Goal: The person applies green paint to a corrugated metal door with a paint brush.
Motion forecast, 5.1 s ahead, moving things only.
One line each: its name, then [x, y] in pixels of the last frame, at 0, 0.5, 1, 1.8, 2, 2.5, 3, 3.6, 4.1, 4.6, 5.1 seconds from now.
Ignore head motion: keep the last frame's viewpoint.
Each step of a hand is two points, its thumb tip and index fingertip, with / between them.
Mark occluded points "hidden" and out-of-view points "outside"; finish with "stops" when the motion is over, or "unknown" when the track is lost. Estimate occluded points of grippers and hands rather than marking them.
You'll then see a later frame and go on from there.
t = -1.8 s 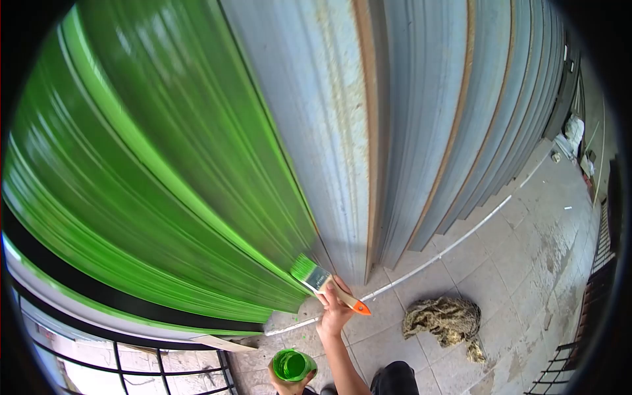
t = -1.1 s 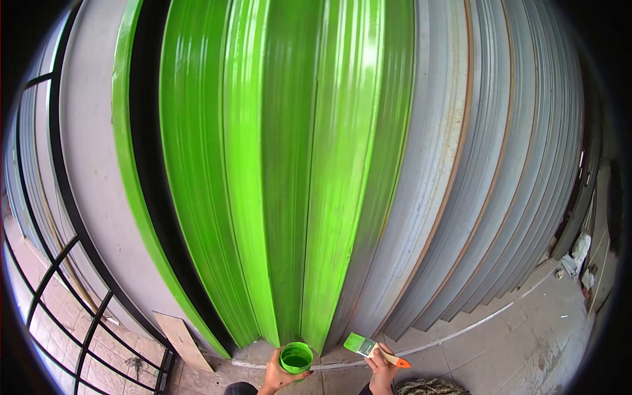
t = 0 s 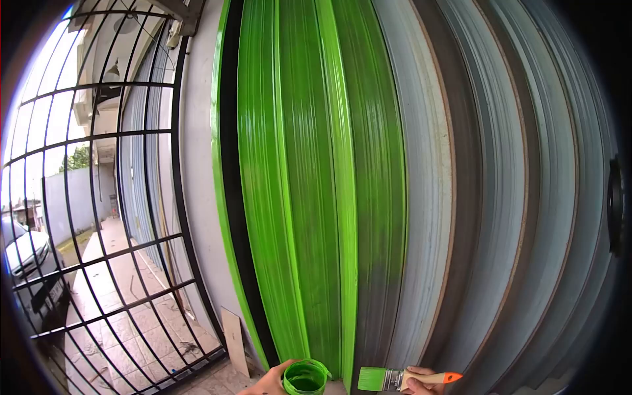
paint brush with orange-tipped wooden handle: [409, 379] [403, 325] [385, 386] outside outside [351, 388] [367, 354] [387, 296] [382, 308] [373, 336] [368, 352]
plastic jar of green paint: [306, 381] [304, 380] [331, 382] outside outside [317, 393] [303, 374] [298, 389] [311, 388] [297, 381] [297, 383]
left hand: outside/[301, 359] [312, 394]/[303, 358] outside/[336, 362] outside/[318, 381] outside/[320, 383] outside/[319, 374] [306, 394]/[305, 354] outside/[307, 370] outside/[314, 371] outside/[301, 368] outside/[299, 368]
right hand: [403, 381]/[402, 368] [405, 324]/[401, 313] [370, 394]/[367, 383] outside outside [338, 391]/[340, 380] [369, 356]/[377, 348] [387, 305]/[381, 299] [382, 312]/[381, 311] [374, 335]/[374, 336] [367, 359]/[366, 358]

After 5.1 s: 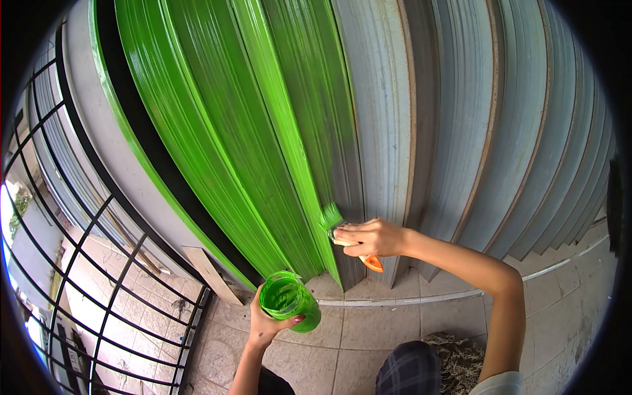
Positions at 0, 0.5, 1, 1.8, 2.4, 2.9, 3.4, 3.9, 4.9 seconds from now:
paint brush with orange-tipped wooden handle: [350, 238] [342, 224] [337, 193] [356, 251] [356, 222] [342, 116] [352, 279] [328, 319] [330, 290]
plastic jar of green paint: [288, 301] [290, 302] [290, 302] [291, 303] [295, 302] [297, 299] [306, 302] [313, 309] [307, 303]
left hand: [305, 318]/[283, 282] [307, 318]/[285, 283] [306, 318]/[284, 283] [306, 320]/[284, 285] [311, 319]/[290, 284] [314, 316]/[293, 281] [320, 322]/[295, 282] [320, 321]/[304, 287] [319, 319]/[293, 283]
right hand: [351, 246]/[350, 246] [342, 232]/[340, 232] [338, 203]/[336, 203] [356, 249]/[356, 251] [359, 230]/[355, 232] [343, 130]/[337, 131] [346, 290]/[334, 282] [329, 321]/[316, 322] [319, 302]/[318, 290]

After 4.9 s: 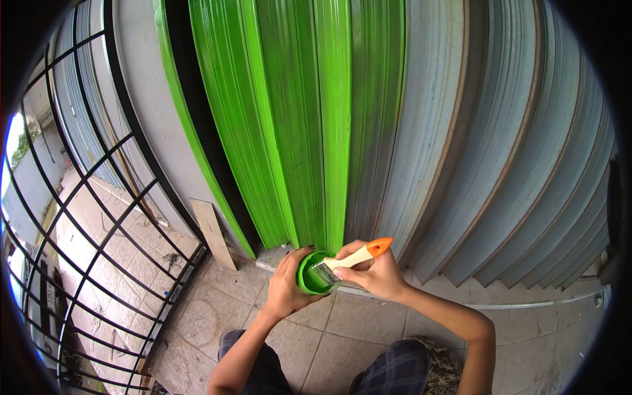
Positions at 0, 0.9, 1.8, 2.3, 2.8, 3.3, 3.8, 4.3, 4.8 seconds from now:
paint brush with orange-tipped wooden handle: [349, 262] [347, 285] [387, 182] [373, 219] [369, 230] [374, 175] [372, 211] [357, 263] [351, 271]
plastic jar of green paint: [318, 274] [320, 271] [309, 270] [305, 269] [304, 270] [306, 269] [303, 271] [299, 275] [300, 275]
left hand: [326, 292]/[310, 250] [332, 296]/[310, 253] [324, 292]/[301, 251] [321, 288]/[301, 250] [321, 289]/[303, 252] [322, 290]/[303, 254] [317, 291]/[302, 257] [313, 294]/[298, 260] [312, 294]/[298, 259]
right hand: [336, 272]/[337, 260] [341, 289]/[338, 284] [386, 188]/[377, 183] [373, 219]/[373, 220] [367, 228]/[366, 228] [373, 181]/[368, 181] [371, 218]/[371, 217] [356, 263]/[354, 264] [351, 272]/[351, 272]

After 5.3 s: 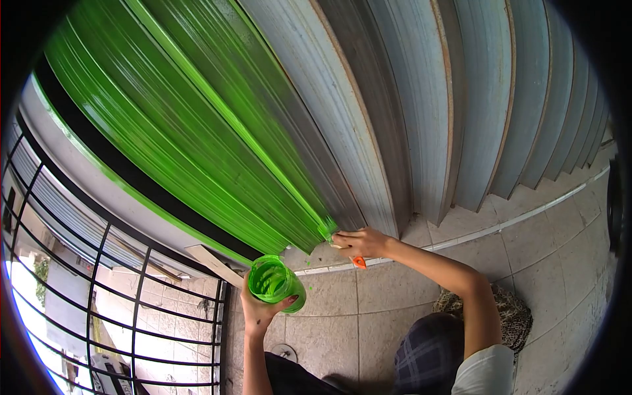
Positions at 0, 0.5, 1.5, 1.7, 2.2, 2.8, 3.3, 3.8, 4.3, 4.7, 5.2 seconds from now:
paint brush with orange-tipped wooden handle: [342, 244] [337, 216] [325, 205] [264, 121] [306, 131] [298, 116] [298, 262] [295, 282] [290, 262] [303, 243] [329, 138]
plastic jar of green paint: [275, 282] [274, 284] [279, 273] [282, 270] [280, 270] [283, 268] [293, 268] [291, 273] [288, 273] [292, 267] [280, 265]
left hand: [295, 297]/[269, 269] [293, 299]/[267, 270] [299, 286]/[273, 259] [302, 282]/[276, 255] [301, 284]/[275, 256] [304, 281]/[278, 252] [313, 287]/[275, 251] [305, 281]/[274, 254] [305, 284]/[271, 253] [310, 283]/[272, 253] [304, 282]/[263, 254]
right hand: [344, 249]/[341, 249] [339, 227]/[339, 227] [324, 201]/[325, 205] [274, 115]/[269, 126] [315, 143]/[308, 145] [309, 125]/[298, 128] [298, 271]/[281, 267] [299, 280]/[286, 281] [287, 273]/[278, 261] [296, 251]/[298, 237] [334, 148]/[330, 150]

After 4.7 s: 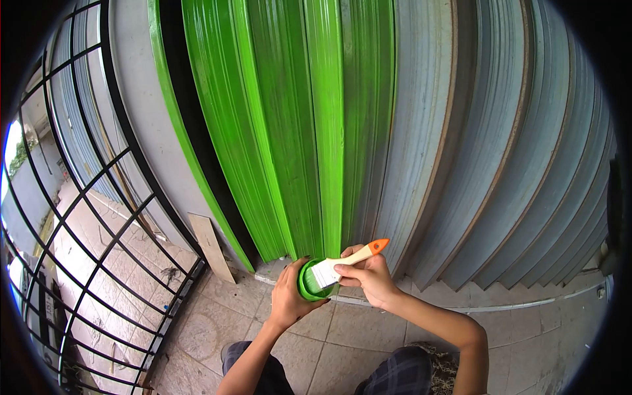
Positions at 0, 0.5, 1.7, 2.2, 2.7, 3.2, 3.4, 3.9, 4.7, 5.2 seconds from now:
paint brush with orange-tipped wooden handle: [346, 263] [405, 194] [389, 153] [406, 109] [381, 247] [387, 205] [382, 237] [379, 237] [376, 245] [389, 178]
plastic jar of green paint: [318, 279] [307, 274] [306, 276] [303, 276] [305, 277] [306, 277] [304, 277] [302, 278] [300, 277] [307, 277]
left hand: [326, 299]/[306, 260] [323, 295]/[295, 258] [322, 296]/[298, 260] [321, 297]/[297, 261] [322, 298]/[298, 261] [323, 299]/[300, 262] [319, 299]/[297, 262] [319, 300]/[297, 262] [318, 298]/[293, 261] [324, 299]/[302, 261]
right hand: [338, 267]/[342, 257] [404, 202]/[404, 202] [391, 163]/[390, 165] [411, 111]/[413, 119] [379, 252]/[384, 253] [386, 218]/[389, 220] [382, 244]/[385, 245] [379, 247]/[378, 247] [375, 247]/[376, 249] [388, 185]/[390, 188]

